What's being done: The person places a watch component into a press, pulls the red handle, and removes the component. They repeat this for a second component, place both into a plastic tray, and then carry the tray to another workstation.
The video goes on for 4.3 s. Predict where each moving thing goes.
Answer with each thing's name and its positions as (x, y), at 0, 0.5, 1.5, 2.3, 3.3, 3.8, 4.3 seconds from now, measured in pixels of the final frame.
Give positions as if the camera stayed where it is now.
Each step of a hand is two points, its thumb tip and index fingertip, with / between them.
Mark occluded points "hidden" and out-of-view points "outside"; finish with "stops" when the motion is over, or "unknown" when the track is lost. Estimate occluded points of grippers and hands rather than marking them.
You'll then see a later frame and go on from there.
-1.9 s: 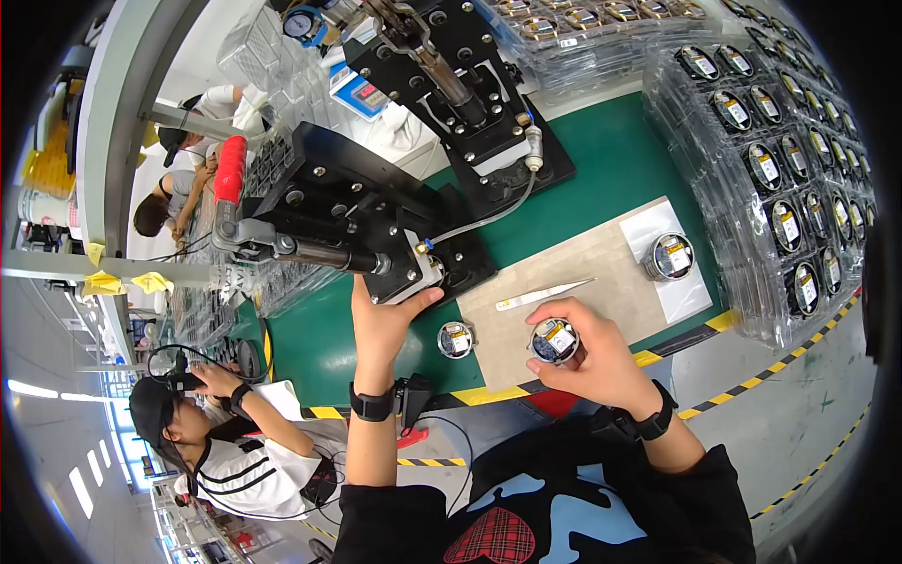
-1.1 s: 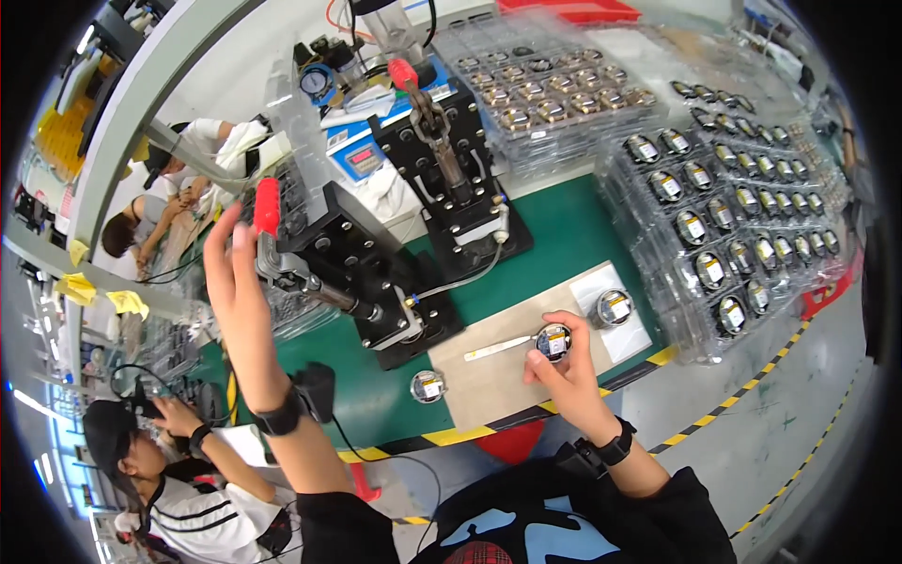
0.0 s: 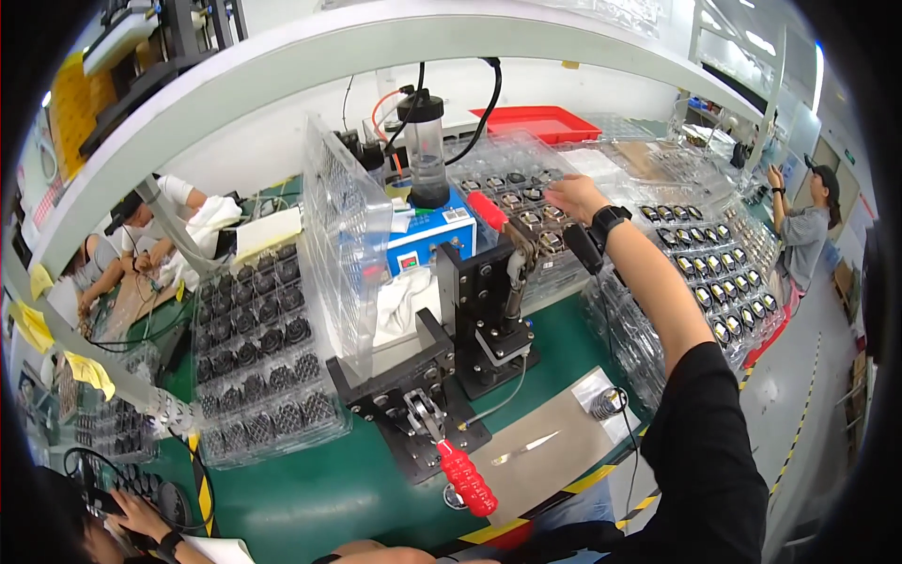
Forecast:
right hand: (550, 191)/(551, 191) (557, 242)/(547, 232) (558, 203)/(545, 177) (566, 499)/(553, 491) (489, 487)/(489, 481) stops

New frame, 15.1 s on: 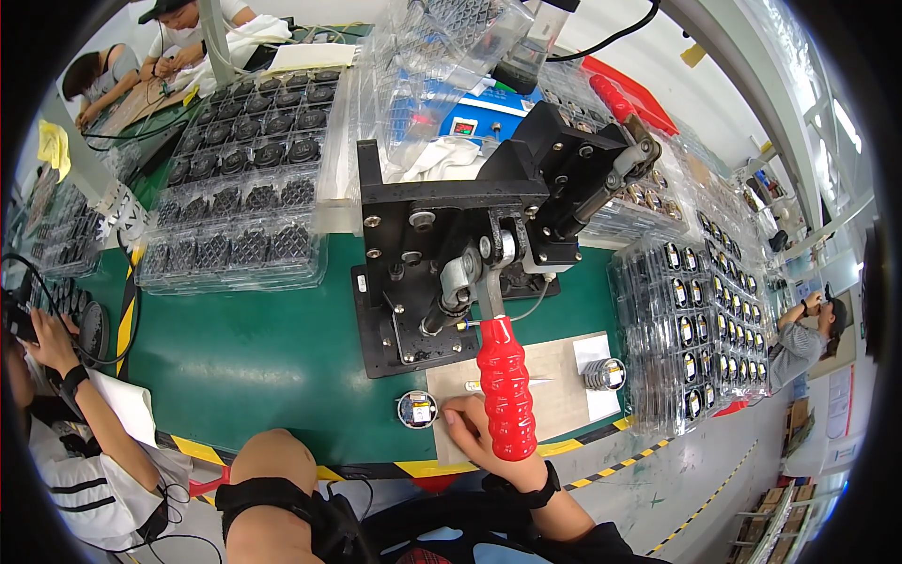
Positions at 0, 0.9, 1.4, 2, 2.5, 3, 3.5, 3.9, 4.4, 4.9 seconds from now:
red ribbed press handle: (505, 389) (505, 389) (505, 389) (505, 389) (505, 389) (505, 389) (505, 389) (505, 389) (505, 389) (491, 371)
left hand: outside outside outside outside outside outside outside outside (508, 468)/(571, 446) (492, 435)/(564, 408)

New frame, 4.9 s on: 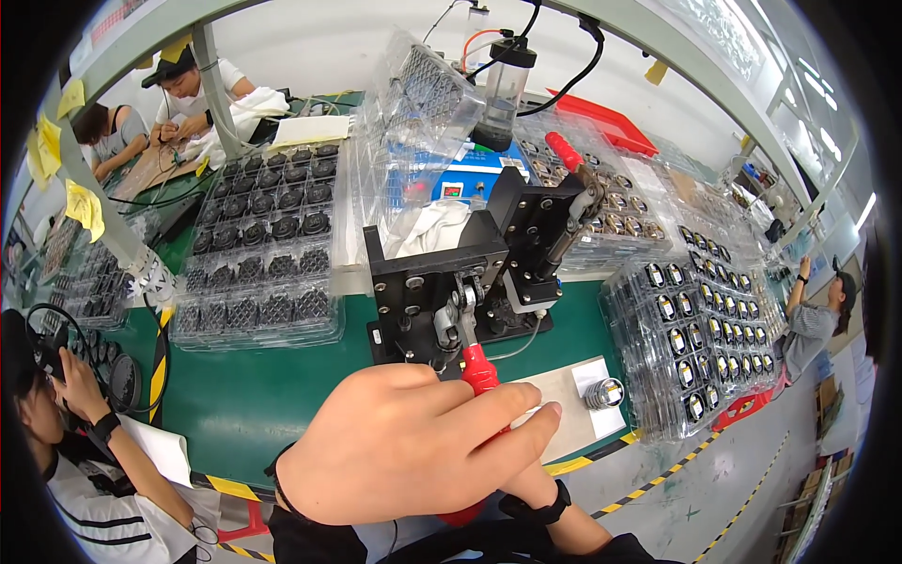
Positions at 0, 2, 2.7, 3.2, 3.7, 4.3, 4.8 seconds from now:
left hand: (485, 440)/(540, 413) (478, 417)/(510, 391) stops

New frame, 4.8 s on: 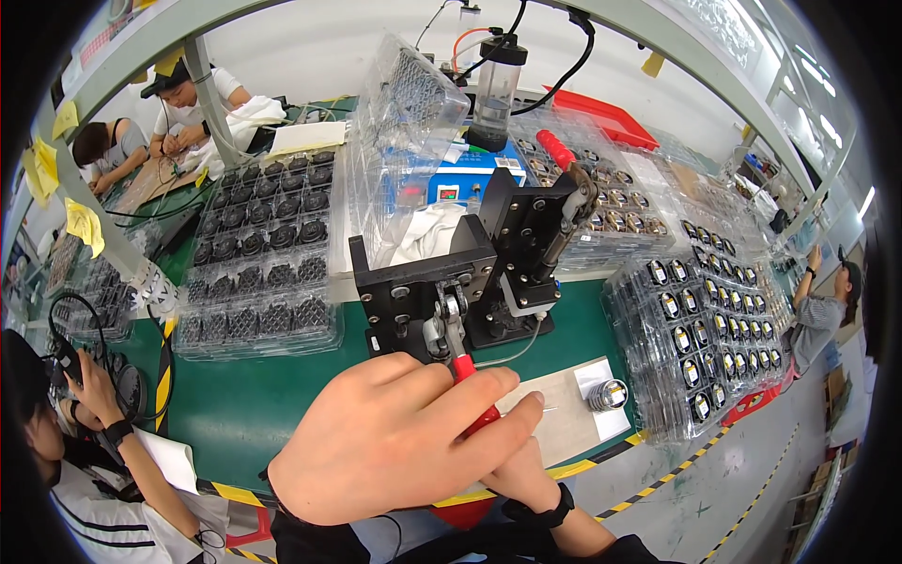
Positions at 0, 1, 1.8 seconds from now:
red ribbed press handle: (479, 406) (442, 231) (472, 215)
left hand: (473, 431)/(512, 404) outside (402, 133)/(444, 159)

